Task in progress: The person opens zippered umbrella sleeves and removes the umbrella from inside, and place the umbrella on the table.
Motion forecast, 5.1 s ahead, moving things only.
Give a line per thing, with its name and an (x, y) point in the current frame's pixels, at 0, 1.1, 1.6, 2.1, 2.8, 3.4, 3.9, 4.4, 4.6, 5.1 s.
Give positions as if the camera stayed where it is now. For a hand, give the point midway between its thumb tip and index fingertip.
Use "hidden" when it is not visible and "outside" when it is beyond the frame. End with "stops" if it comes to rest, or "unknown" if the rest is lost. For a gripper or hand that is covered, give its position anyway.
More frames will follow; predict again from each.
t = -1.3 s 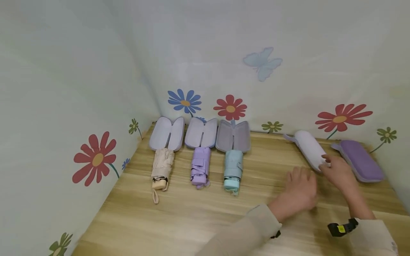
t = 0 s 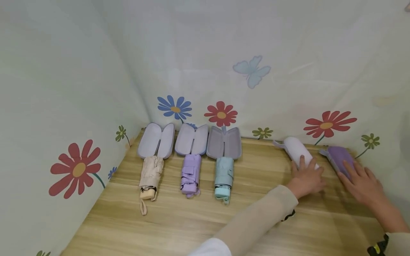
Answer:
white zippered umbrella case: (302, 158) (286, 156) (287, 162) stops
left hand: (318, 174) (285, 156) (282, 160) (287, 160) stops
right hand: (335, 164) (319, 159) (313, 159) (307, 158) (304, 160) (299, 159) unknown

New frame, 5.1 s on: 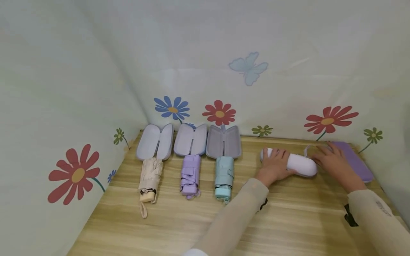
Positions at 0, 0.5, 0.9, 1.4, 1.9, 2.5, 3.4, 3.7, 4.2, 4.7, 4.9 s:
left hand: (287, 160) (286, 158) (286, 158) (286, 159) (287, 160) (282, 160) (289, 171) (290, 171) (289, 170) (289, 167) (288, 164)
right hand: (306, 158) (308, 164) (308, 163) (308, 167) (307, 170) (307, 173) (299, 165) (299, 162) (296, 166) (294, 171) (292, 173)

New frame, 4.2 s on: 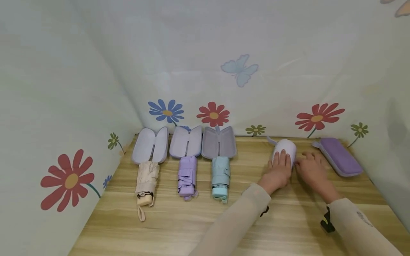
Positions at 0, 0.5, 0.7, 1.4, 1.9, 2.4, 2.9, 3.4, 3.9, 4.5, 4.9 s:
right hand: (289, 162) (287, 168) (286, 170) (292, 166) (294, 169) (294, 174) (296, 170) (300, 166) (301, 168) (299, 169) (297, 171)

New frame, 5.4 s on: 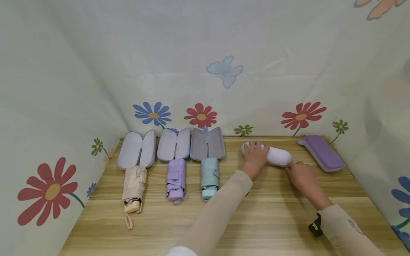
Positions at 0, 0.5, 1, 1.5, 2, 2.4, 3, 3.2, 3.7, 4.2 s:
left hand: (263, 153) (262, 153) (255, 150) (248, 151) (248, 150) (249, 152) (249, 150) (253, 150) (254, 152) (276, 165)
right hand: (281, 169) (278, 167) (280, 169) (273, 169) (261, 163) (259, 162) (258, 162) (258, 164) (277, 170) (286, 166)

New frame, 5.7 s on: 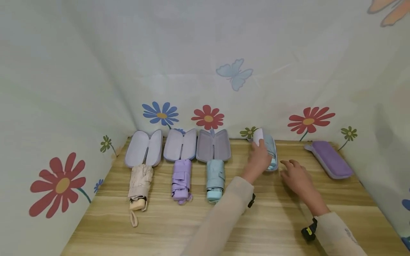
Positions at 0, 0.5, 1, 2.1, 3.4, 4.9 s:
left hand: (261, 149) (248, 147) (247, 157) (248, 164) (250, 156) (258, 158)
right hand: (276, 166) (273, 165) (274, 166) (273, 165) (274, 163) (267, 144)

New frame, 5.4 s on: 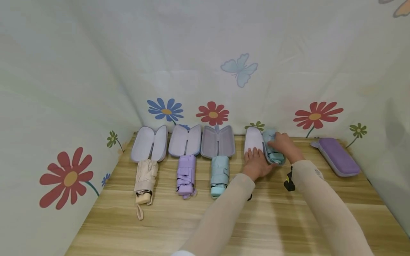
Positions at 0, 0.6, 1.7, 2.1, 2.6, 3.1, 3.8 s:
teal folded umbrella: (274, 146) (273, 147) (271, 146) (271, 147) (273, 147) (276, 145) (296, 169)
right hand: (266, 138) (264, 139) (265, 139) (265, 141) (266, 140) (270, 137) (286, 159)

